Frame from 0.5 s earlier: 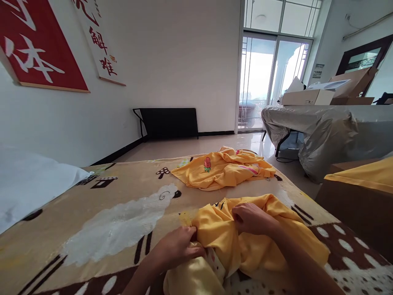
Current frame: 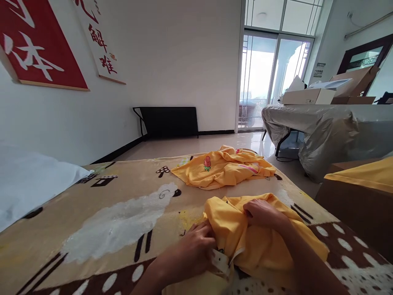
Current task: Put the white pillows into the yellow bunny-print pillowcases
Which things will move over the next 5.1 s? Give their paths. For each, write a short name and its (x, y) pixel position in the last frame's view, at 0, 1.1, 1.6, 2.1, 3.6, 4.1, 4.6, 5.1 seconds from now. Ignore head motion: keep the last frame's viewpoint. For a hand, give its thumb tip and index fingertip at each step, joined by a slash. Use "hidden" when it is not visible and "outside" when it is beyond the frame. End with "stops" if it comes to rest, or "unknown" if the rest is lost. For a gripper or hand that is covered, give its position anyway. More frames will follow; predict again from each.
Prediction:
yellow bunny-print pillowcase: (252, 238) (253, 229) (246, 233) (256, 238) (171, 245) (184, 255) (201, 251) (200, 241)
left hand: (212, 260)/(218, 259) (210, 234)/(213, 222) (171, 215)/(164, 220) unknown
right hand: (251, 218)/(250, 220) (247, 204)/(237, 200) (225, 223)/(218, 212) (252, 199)/(254, 197) (243, 204)/(237, 203) (239, 276)/(226, 270) (255, 223)/(252, 219) (273, 180)/(271, 179)

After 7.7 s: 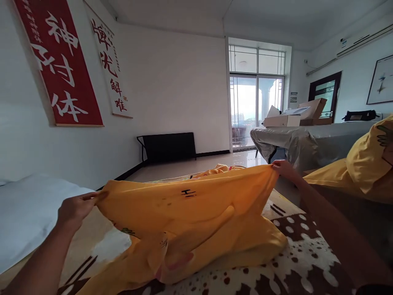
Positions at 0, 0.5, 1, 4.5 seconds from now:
yellow bunny-print pillowcase: (190, 225) (164, 188) (169, 198) (207, 253)
right hand: (272, 165)/(271, 169) (313, 96)/(311, 99) (283, 118)/(308, 97) (251, 260)/(244, 249)

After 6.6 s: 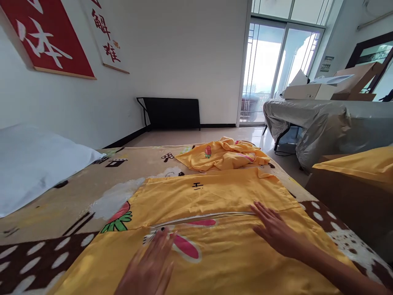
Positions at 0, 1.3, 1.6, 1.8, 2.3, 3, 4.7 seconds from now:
yellow bunny-print pillowcase: (206, 228) (205, 220) stops
right hand: (254, 229)/(250, 208) (227, 180)/(226, 174) (265, 175)/(267, 170) (243, 177)/(242, 171) (248, 182)/(249, 175) (220, 197)/(221, 188) (210, 197)/(207, 190)

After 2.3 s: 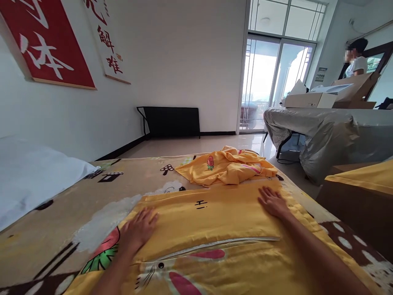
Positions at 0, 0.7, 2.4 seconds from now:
left hand: (157, 216)/(155, 208) (193, 226)/(194, 212) (203, 212)/(204, 200)
right hand: (258, 197)/(258, 189) (228, 217)/(229, 205) (219, 219)/(214, 209)

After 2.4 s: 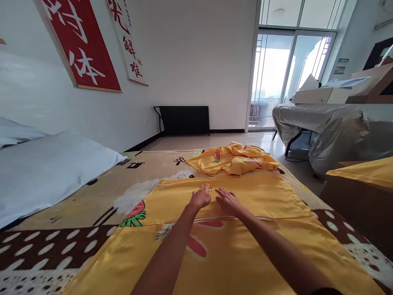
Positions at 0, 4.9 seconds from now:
white pillow: (49, 170) (210, 153)
left hand: (208, 193)/(209, 185) (220, 199)/(211, 207)
right hand: (220, 199)/(217, 192) (235, 123)/(232, 122)

